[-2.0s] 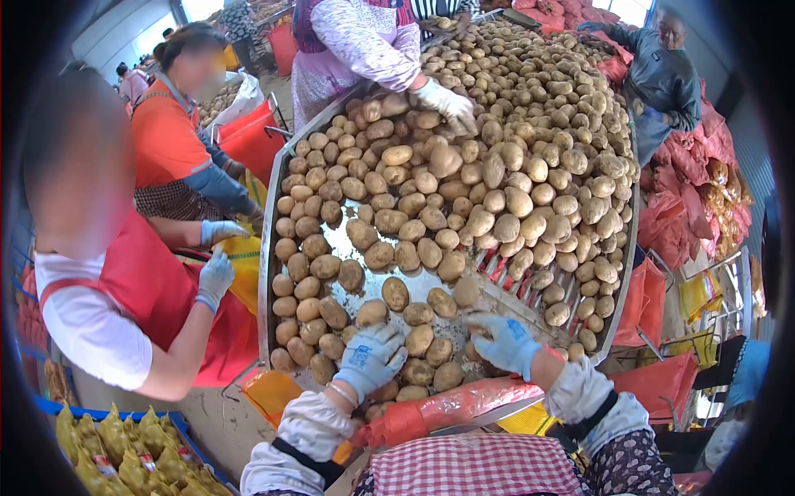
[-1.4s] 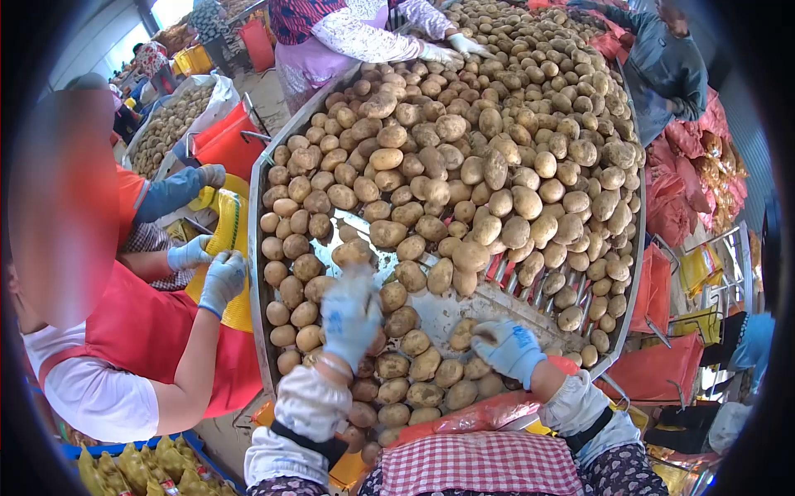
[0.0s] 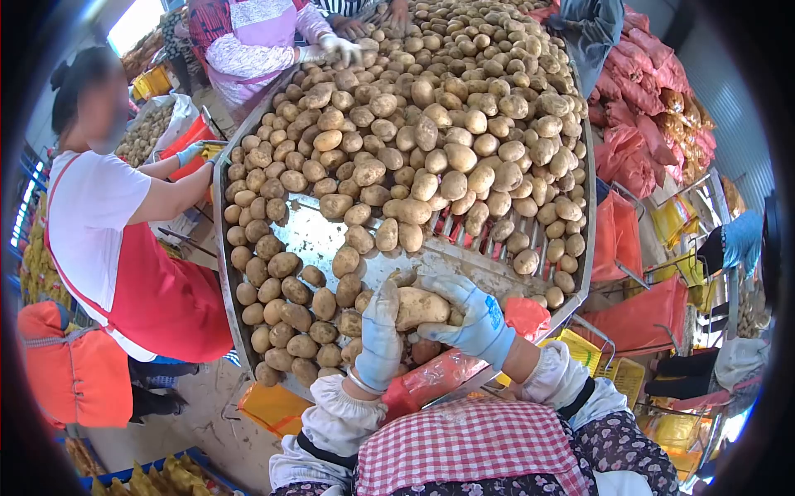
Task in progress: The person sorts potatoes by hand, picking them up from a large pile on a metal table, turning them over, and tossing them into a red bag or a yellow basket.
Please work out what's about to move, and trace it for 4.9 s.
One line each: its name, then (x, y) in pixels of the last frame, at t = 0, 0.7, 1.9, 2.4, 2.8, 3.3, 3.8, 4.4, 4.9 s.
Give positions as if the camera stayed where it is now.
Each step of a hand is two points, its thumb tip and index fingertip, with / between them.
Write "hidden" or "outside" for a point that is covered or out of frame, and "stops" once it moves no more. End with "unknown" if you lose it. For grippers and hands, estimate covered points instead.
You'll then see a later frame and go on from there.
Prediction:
large oblong potato: (420, 308) (437, 315) (483, 317) (588, 365) (588, 359) (555, 329) (518, 326) (516, 317) (521, 320)
small dirty potato: (455, 317) (464, 330) (512, 346) (592, 390) (585, 389) (568, 359) (538, 355) stops
left hand: (393, 290)/(410, 277) (422, 299)/(418, 287) (445, 297)/(456, 301) (418, 291)/(420, 275) (356, 298)/(360, 277) (567, 341)/(557, 288) (505, 298)/(507, 299) (531, 320)/(519, 289) (518, 302)/(512, 292)
right hand: (421, 331)/(426, 278) (433, 335)/(446, 291) (506, 310)/(482, 315) (605, 354)/(582, 371) (603, 355)/(579, 362) (577, 309)/(546, 329) (548, 300)/(513, 316) (540, 312)/(513, 312) (546, 320)/(523, 310)

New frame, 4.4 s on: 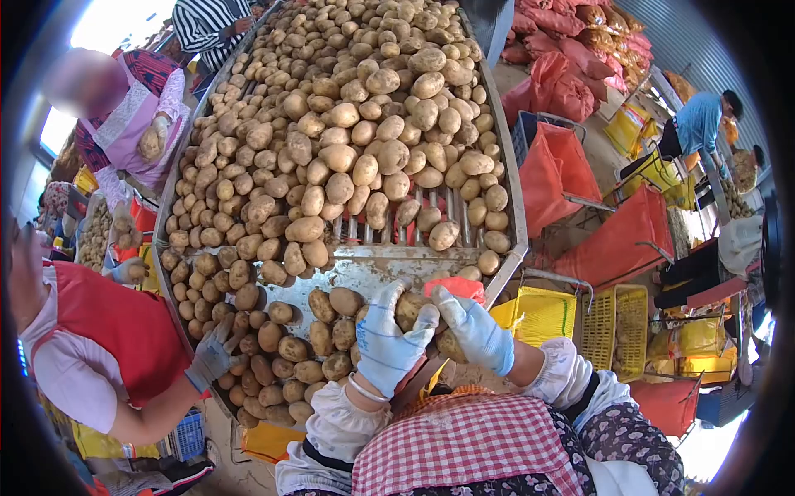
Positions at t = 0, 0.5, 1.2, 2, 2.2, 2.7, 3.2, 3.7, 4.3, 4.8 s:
large oblong potato: (414, 311) (424, 311) (423, 324) (516, 335) (590, 189) hidden hidden hidden hidden hidden
small dirty potato: (451, 345) (457, 343) (509, 353) (543, 359) (596, 229) (551, 232) (533, 266) hidden hidden hidden
left hand: (431, 310)/(405, 281) (408, 295)/(412, 281) (397, 312)/(407, 293) (325, 340)/(338, 335) (357, 355)/(354, 347) (331, 367)/(337, 370) (324, 369)/(325, 365) (275, 439)/(263, 420) (266, 368)/(255, 360) (266, 328)/(250, 316)
right hand: (437, 299)/(418, 303) (448, 306)/(429, 297) (443, 297)/(427, 309) (527, 321)/(508, 335) (604, 183)/(587, 190) (581, 187)/(529, 197) (539, 244)/(519, 260) (459, 228)/(445, 217) (331, 367)/(327, 343) (326, 325)/(318, 313)

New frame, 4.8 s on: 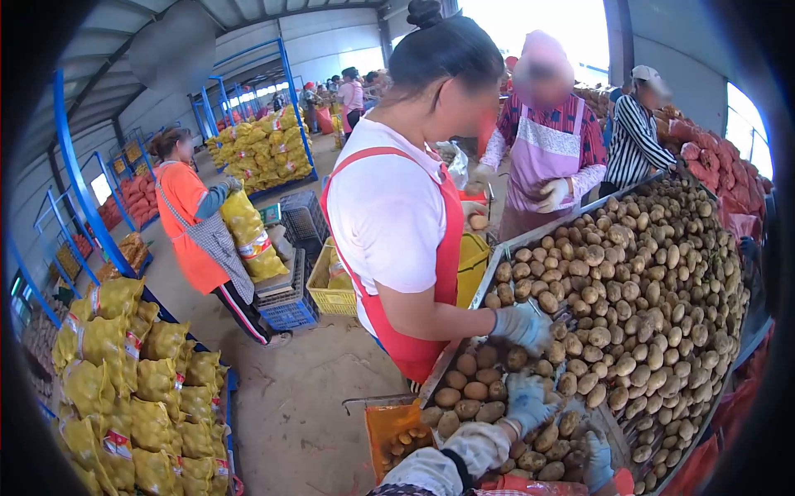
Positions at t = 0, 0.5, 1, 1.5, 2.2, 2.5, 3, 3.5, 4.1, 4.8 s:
small round potato: hidden hidden (614, 470) (636, 494) hidden hidden hidden hidden hidden hidden
left hand: (557, 402)/(548, 383) (510, 437)/(519, 406) (511, 452)/(518, 422) (543, 445)/(557, 415) (523, 463)/(538, 440) (562, 462)/(573, 437) (521, 441)/(526, 413) (519, 432)/(516, 415) (586, 391)/(590, 360) (517, 418)/(518, 386)
right hand: (582, 438)/(581, 427) (591, 447)/(592, 440) (603, 468)/(617, 451) (654, 493)/(646, 480) unknown

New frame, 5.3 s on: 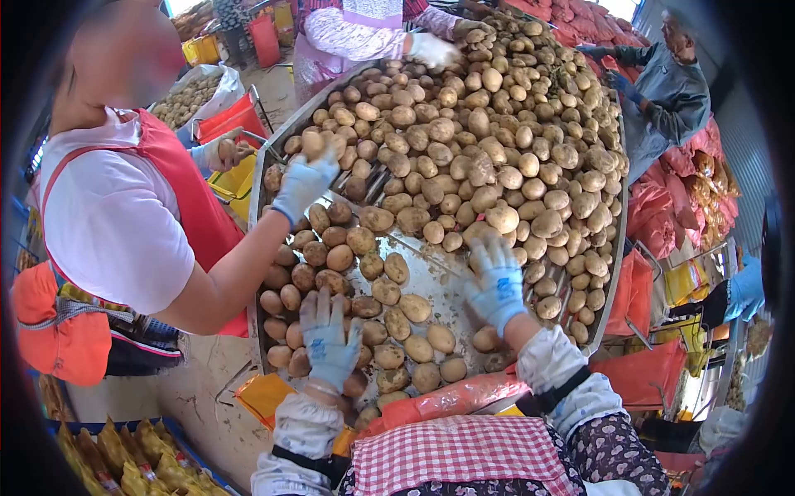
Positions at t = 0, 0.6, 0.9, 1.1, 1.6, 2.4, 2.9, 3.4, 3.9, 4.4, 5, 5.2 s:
tan oval potato: hidden (376, 267) (363, 289) (367, 294) (369, 288) hidden hidden hidden hidden hidden hidden hidden
handful of small potatoes: hidden hidden (408, 244) (408, 244) (400, 259) (476, 251) (462, 251) (429, 280) (483, 306) (447, 320) (468, 327) (465, 334)
left hand: (359, 324)/(338, 294) (383, 272)/(363, 256) (350, 289)/(364, 275) (343, 288)/(375, 280) (367, 286)/(363, 269) (418, 285)/(418, 272) (431, 296)/(429, 289) (361, 282)/(372, 271) (343, 269)/(335, 252) (421, 293)/(431, 280) (444, 307)/(446, 307) (449, 313)/(447, 311)
right hand: (462, 287)/(466, 261) (440, 247)/(441, 215) (420, 266)/(423, 232) (427, 253)/(430, 229) (390, 267)/(401, 244) (487, 241)/(455, 237) (454, 243)/(448, 238) (424, 296)/(421, 279) (502, 274)/(460, 286) (447, 305)/(431, 311) (466, 325)/(454, 306) (453, 342)/(445, 321)

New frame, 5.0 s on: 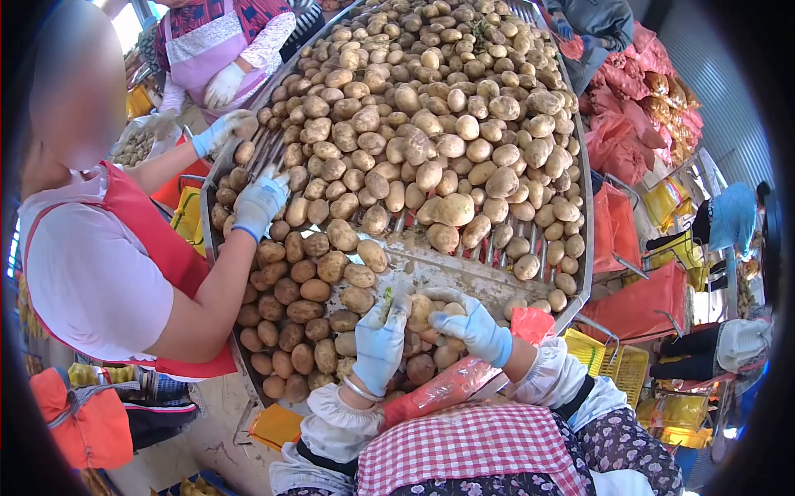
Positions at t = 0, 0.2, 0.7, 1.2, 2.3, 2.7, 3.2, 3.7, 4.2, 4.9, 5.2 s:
handful of small potatoes: (434, 319) (434, 326) (447, 321) (455, 353) hidden hidden hidden hidden hidden hidden hidden
large greenish potato: (455, 210) (455, 210) (455, 210) (455, 210) (455, 210) (455, 210) (447, 237) (436, 298) (463, 314) (387, 338) (368, 350)
left hand: (406, 304)/(409, 301) (411, 308)/(411, 305) (311, 336)/(324, 326) (423, 350)/(419, 316) (356, 351)/(322, 330) (353, 398)/(329, 373) (382, 361)/(357, 330) (383, 374)/(363, 346) (409, 359)/(398, 327) (383, 357)/(365, 325) (339, 350)/(306, 320)
right hand: (432, 317)/(417, 298) (425, 336)/(414, 315) (462, 309)/(424, 310) (458, 332)/(441, 346) (522, 264)/(516, 258) (454, 271)/(455, 241) (444, 255)/(453, 211) (430, 322)/(445, 262) (461, 339)/(472, 284) (443, 333)/(447, 285) (425, 352)/(426, 310)

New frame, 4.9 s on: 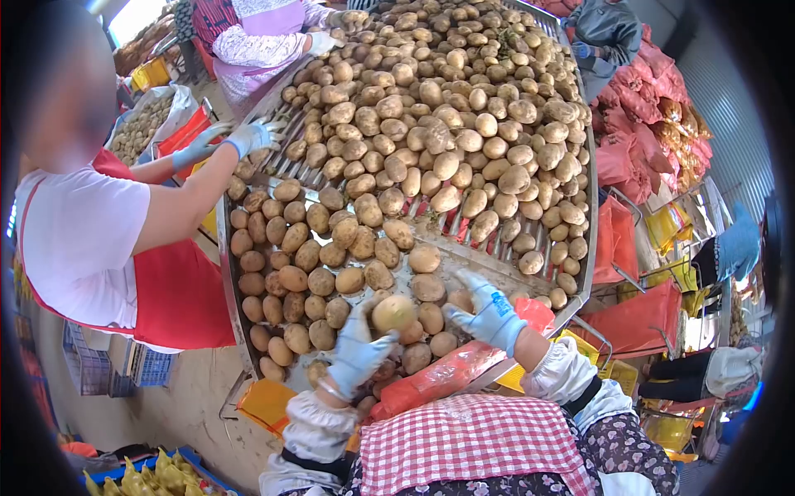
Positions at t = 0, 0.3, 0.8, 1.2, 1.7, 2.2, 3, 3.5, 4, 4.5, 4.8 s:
large greenish potato: (394, 315) (373, 325) (373, 325) (373, 325) (373, 325) (373, 325) (373, 325) (373, 325) hidden hidden hidden
brown potato: hidden hidden (417, 332) (419, 329) (401, 355) hidden hidden hidden hidden hidden hidden
left hand: (389, 332)/(373, 299) (345, 322)/(316, 288) (304, 363)/(293, 342) (343, 385)/(329, 366) (357, 380)/(346, 356) (369, 355)/(352, 322) (310, 306)/(300, 285) (310, 287)/(312, 268) (348, 370)/(336, 339) (330, 336)/(315, 313) (343, 253)/(325, 232)
right hand: (450, 313)/(458, 267) (430, 333)/(433, 292) (415, 349)/(416, 336) (419, 346)/(432, 334) (398, 337)/(378, 347) (424, 314)/(417, 310) (368, 369)/(352, 344) (416, 312)/(409, 299) (430, 289)/(427, 280) (409, 289)/(404, 262) (405, 306)/(393, 282)

